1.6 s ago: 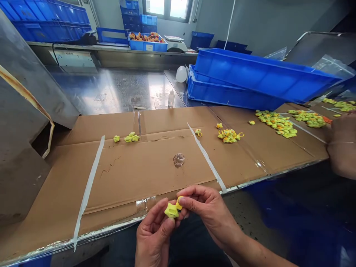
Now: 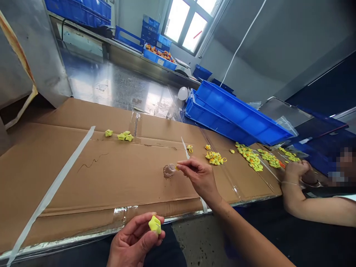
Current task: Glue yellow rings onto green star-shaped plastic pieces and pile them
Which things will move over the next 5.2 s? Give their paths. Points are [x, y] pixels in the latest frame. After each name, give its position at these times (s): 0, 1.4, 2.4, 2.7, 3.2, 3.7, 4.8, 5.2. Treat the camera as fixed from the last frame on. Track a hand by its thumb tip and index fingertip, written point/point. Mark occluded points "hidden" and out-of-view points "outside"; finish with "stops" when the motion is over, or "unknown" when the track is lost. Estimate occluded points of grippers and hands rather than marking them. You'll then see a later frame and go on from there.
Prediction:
green plastic star: [155, 225] [155, 226] [157, 223] [157, 224] [158, 219] [155, 231] [156, 234] [155, 235]
yellow plastic ring: [177, 166] [174, 166] [176, 165] [176, 166] [189, 172] [169, 221] [159, 225] [159, 227]
left hand: [159, 229]/[154, 216] [158, 227]/[156, 216] [161, 222]/[158, 213] [162, 225]/[158, 214] [160, 221]/[157, 206] [159, 243]/[154, 218] [161, 242]/[156, 219] [162, 242]/[155, 223]
right hand: [179, 164]/[178, 165] [175, 164]/[173, 165] [177, 162]/[176, 164] [176, 163]/[175, 165] [189, 166]/[189, 169] [169, 215]/[170, 215] [161, 219]/[159, 219] [160, 225]/[157, 225]

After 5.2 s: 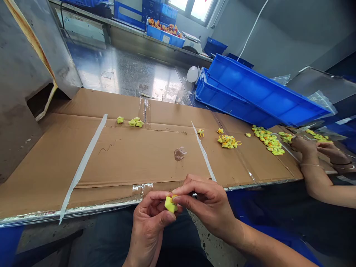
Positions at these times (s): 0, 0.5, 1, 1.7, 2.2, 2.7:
green plastic star: [170, 205] [166, 204] [163, 206] [163, 207] [170, 215] [164, 213]
yellow plastic ring: [174, 199] [171, 197] [167, 196] [164, 195] [170, 205] [171, 207]
left hand: [177, 211]/[170, 196] [171, 209]/[166, 195] [162, 204]/[165, 196] [159, 209]/[171, 201] [182, 222]/[171, 205] [168, 222]/[161, 203]
right hand: [174, 198]/[172, 197] [170, 203]/[168, 192] [190, 194]/[181, 187] [187, 192]/[178, 189] [192, 209]/[181, 209] [214, 216]/[208, 211]

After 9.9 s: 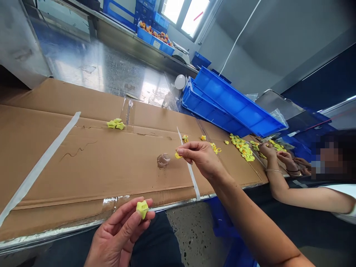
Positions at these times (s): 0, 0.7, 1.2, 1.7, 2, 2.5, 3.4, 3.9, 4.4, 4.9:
green plastic star: [142, 209] [141, 213] [142, 210] [142, 208] [143, 210] [143, 207] [144, 216] [141, 223] [144, 216] [140, 211]
yellow plastic ring: [178, 155] [168, 155] [174, 154] [173, 154] [171, 156] [183, 154] [159, 204] [150, 210] [155, 202] [160, 193]
left hand: [142, 210]/[141, 199] [141, 212]/[140, 203] [143, 210]/[142, 200] [141, 208]/[142, 198] [144, 209]/[141, 199] [146, 212]/[142, 199] [147, 219]/[143, 205] [142, 217]/[145, 211] [144, 214]/[144, 203] [149, 215]/[142, 201]
right hand: [177, 150]/[176, 153] [168, 152]/[167, 154] [173, 150]/[171, 152] [174, 149]/[173, 151] [171, 151]/[171, 152] [184, 152]/[183, 151] [159, 200]/[159, 200] [149, 205]/[149, 204] [153, 195]/[154, 196] [160, 186]/[161, 185]

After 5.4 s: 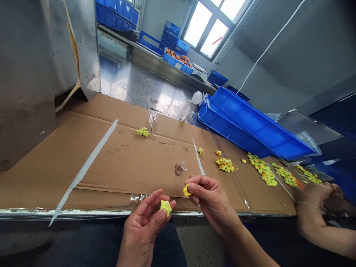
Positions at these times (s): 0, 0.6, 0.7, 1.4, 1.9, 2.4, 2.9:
green plastic star: [165, 208] [162, 206] [164, 206] [164, 208] [165, 217] stops
yellow plastic ring: [187, 191] [182, 195] [182, 196] [183, 196] [173, 207] [170, 210] [169, 213]
left hand: [169, 205]/[164, 195] [165, 205]/[162, 197] [167, 206]/[164, 197] [170, 212]/[165, 197] [164, 210]/[169, 207] [162, 208]/[169, 208] [162, 213]/[165, 210]
right hand: [187, 184]/[186, 185] [182, 189]/[182, 190] [183, 190]/[183, 190] [183, 191]/[183, 191] [172, 202]/[171, 205] [169, 205]/[168, 206] [168, 208]/[166, 212]

